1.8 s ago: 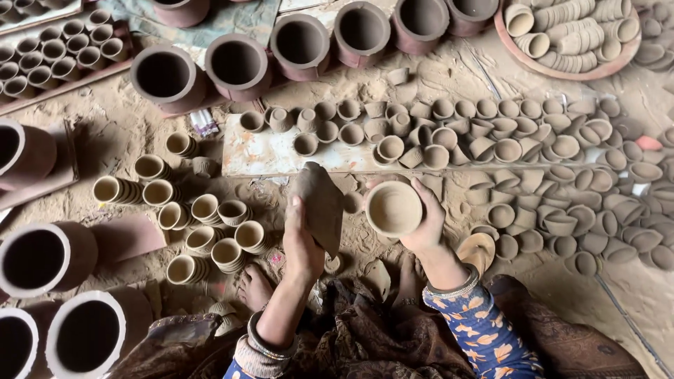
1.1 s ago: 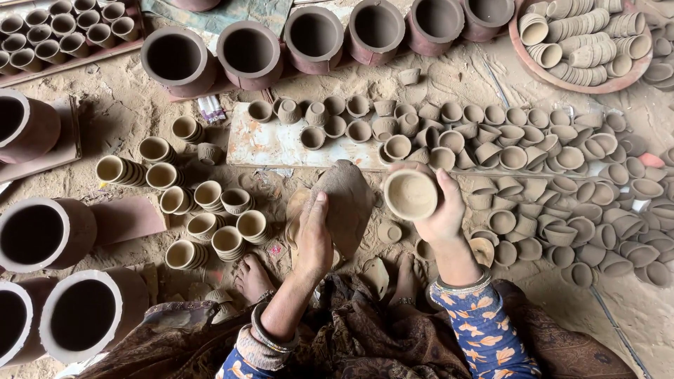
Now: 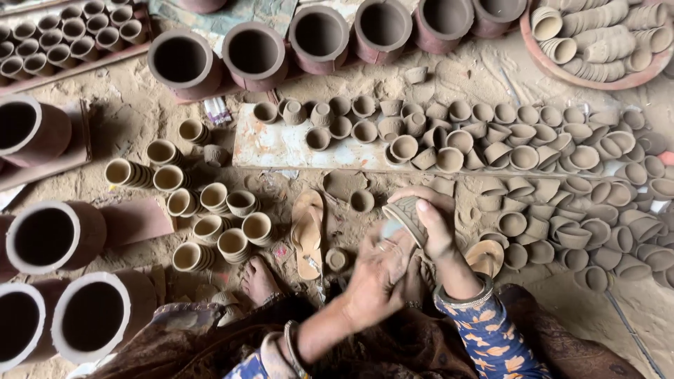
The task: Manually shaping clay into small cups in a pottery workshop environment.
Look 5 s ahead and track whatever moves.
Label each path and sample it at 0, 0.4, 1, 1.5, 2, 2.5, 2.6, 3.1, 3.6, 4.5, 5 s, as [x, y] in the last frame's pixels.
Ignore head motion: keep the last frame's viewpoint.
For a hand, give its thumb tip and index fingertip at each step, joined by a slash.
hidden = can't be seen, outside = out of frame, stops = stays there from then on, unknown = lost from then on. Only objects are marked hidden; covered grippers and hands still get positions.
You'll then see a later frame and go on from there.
small ribbed clay cup: [408, 219] [404, 220] [431, 203] [408, 212] [394, 210] [427, 161] [443, 155] [402, 160] [388, 157] [412, 194] [406, 209]
flat grey-brown smoothing slab: [392, 240] [385, 244] [339, 209] [359, 230] [339, 206] [305, 205] [264, 196] [306, 199] [303, 189] [354, 198] [367, 201]
left hand: [400, 264]/[415, 227] [395, 258]/[410, 222] [346, 227]/[350, 187] [400, 251]/[418, 222] [381, 240]/[403, 217] [294, 203]/[301, 167] [246, 198]/[250, 161] [295, 201]/[294, 166] [294, 189]/[291, 158] [401, 208]/[389, 164] [401, 207]/[396, 162]
right hand: [422, 202]/[395, 197] [416, 198]/[396, 194] [460, 181]/[417, 183] [430, 198]/[401, 192] [409, 188]/[387, 195] [443, 141]/[415, 137] [472, 126]/[430, 133] [434, 138]/[388, 140] [410, 120]/[390, 122] [394, 187]/[381, 177] [407, 193]/[405, 200]

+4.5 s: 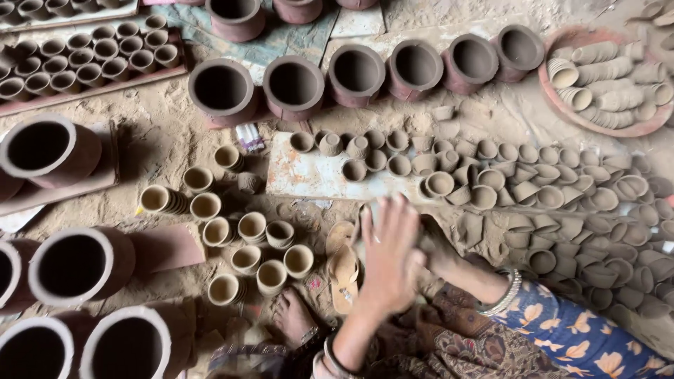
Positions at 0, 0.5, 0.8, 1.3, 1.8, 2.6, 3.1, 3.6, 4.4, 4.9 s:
small ribbed clay cup: [427, 230] [420, 243] [416, 251] [438, 222] [426, 244] [421, 235] [410, 203] [417, 216] [409, 257] [408, 219]
flat grey-brown smoothing slab: [377, 237] [390, 241] [368, 213] [344, 214] [364, 215] [383, 241] [384, 232] [375, 225] [368, 223] hidden
left hand: [424, 250]/[412, 205] [426, 250]/[418, 203] [375, 217]/[369, 181] [335, 216]/[333, 176] [375, 224]/[364, 180] [409, 237]/[405, 195] [357, 213]/[378, 188] [374, 220]/[375, 187] [369, 214]/[366, 188] [391, 232]/[373, 197]
right hand: [409, 222]/[395, 209] [418, 225]/[415, 230] [422, 220]/[415, 233] [450, 190]/[421, 208] [428, 210]/[409, 223] [412, 226]/[404, 231] [426, 197]/[414, 178] [414, 228]/[417, 228] [399, 256]/[406, 267] [410, 243]/[410, 252]

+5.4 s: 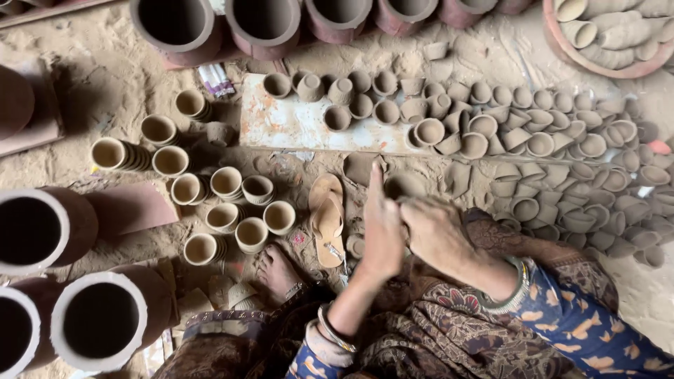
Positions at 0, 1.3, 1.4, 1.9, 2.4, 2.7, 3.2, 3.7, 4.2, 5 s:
small ribbed clay cup: [404, 191] [417, 177] [418, 180] [410, 194] [419, 174] [389, 205] [392, 194] [399, 191] [399, 184] [408, 190]
flat grey-brown smoothing slab: hidden [374, 206] [376, 206] [375, 202] [386, 202] [365, 186] [342, 197] [363, 216] hidden hidden
left hand: [386, 198]/[376, 165] [404, 207]/[394, 174] [403, 204]/[395, 174] [396, 197]/[390, 168] [408, 203]/[394, 168] [353, 171]/[377, 153] [352, 205]/[344, 155] [391, 216]/[364, 165] [400, 214]/[368, 170] [398, 211]/[380, 163]
right hand: [404, 207]/[404, 210] [417, 205]/[412, 206] [422, 205]/[417, 207] [417, 209]/[415, 215] [418, 202]/[420, 211] [400, 219]/[403, 224] [405, 214]/[402, 206] [403, 221]/[405, 229] [398, 214]/[398, 217] [394, 224]/[396, 218]

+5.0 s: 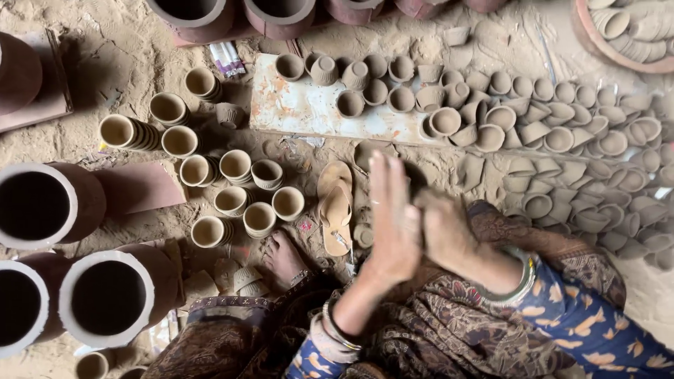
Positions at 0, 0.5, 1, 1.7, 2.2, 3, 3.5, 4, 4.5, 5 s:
small ribbed clay cup: [414, 181] [384, 211] [376, 213] [396, 193] [408, 196] [397, 214] [408, 182] [392, 185] [383, 198] [395, 173]
flat grey-brown smoothing slab: hidden hidden [336, 180] [348, 185] [351, 207] [352, 181] [339, 187] [340, 190] [345, 191] hidden
left hand: [403, 204]/[385, 153] [370, 180]/[354, 137] [321, 152]/[321, 122] [319, 177]/[343, 131] [386, 191]/[376, 145] [341, 168]/[344, 133] [315, 185]/[323, 135] [317, 194]/[333, 140] [349, 198]/[337, 148] [369, 215]/[348, 168]
right hand: [398, 216]/[401, 211] [408, 219]/[407, 230] [393, 232]/[388, 227] [401, 219]/[392, 199] [401, 217]/[399, 202] [410, 237]/[404, 225] [440, 159]/[412, 157] [407, 202]/[394, 185] [392, 225]/[390, 228] [397, 203]/[397, 209]

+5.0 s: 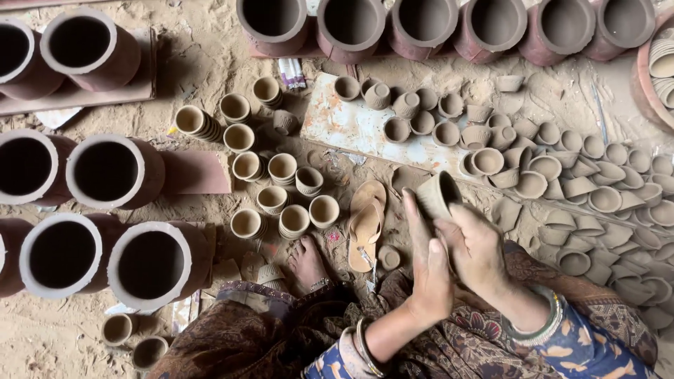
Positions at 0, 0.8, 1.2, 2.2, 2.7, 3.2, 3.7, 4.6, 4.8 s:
small ribbed clay cup: [438, 197] [452, 182] [443, 192] [425, 213] [415, 231] [402, 255] [416, 221] [436, 225] [411, 245]
flat grey-brown smoothing slab: hidden hidden hidden [392, 193] [385, 203] [360, 217] [386, 238] hidden hidden
left hand: [417, 230]/[396, 184] [425, 218]/[401, 180] [409, 215]/[394, 178] [386, 198]/[382, 170] [376, 195]/[369, 167] [341, 193]/[343, 170] [362, 218]/[376, 186] [402, 258]/[384, 209] [372, 231]/[367, 189]
right hand: [436, 226]/[435, 232] [452, 204]/[454, 204] [447, 214]/[443, 205] [439, 232]/[439, 233] [429, 249]/[428, 245] [418, 268]/[406, 261] [436, 233]/[422, 216] [429, 253]/[426, 251] [424, 257]/[427, 261]

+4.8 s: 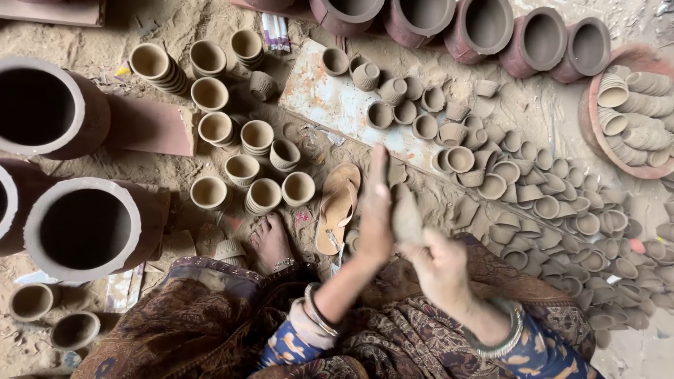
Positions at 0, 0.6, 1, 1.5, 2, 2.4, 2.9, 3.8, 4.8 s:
small ribbed clay cup: [408, 218] [434, 191] [431, 206] [471, 218] [508, 232] [528, 232] [549, 224] [508, 211] [500, 222]
flat grey-brown smoothing slab: hidden hidden [371, 179] [401, 187] [469, 210] [537, 237] [541, 248] [470, 205] [466, 218]
left hand: [390, 192]/[379, 151] [423, 219]/[400, 176] [357, 154]/[359, 128] [389, 166]/[395, 134] [460, 185]/[472, 159] [547, 230]/[536, 193] [552, 251]/[556, 210] [505, 230]/[522, 198] [501, 235]/[513, 204]
right hand: [420, 232]/[422, 236] [434, 216]/[431, 224] [440, 228]/[428, 214] [506, 212]/[481, 194] [544, 223]/[533, 215] [565, 232]/[545, 215] [577, 243]/[556, 220] [507, 228]/[498, 225] [502, 233]/[490, 230]

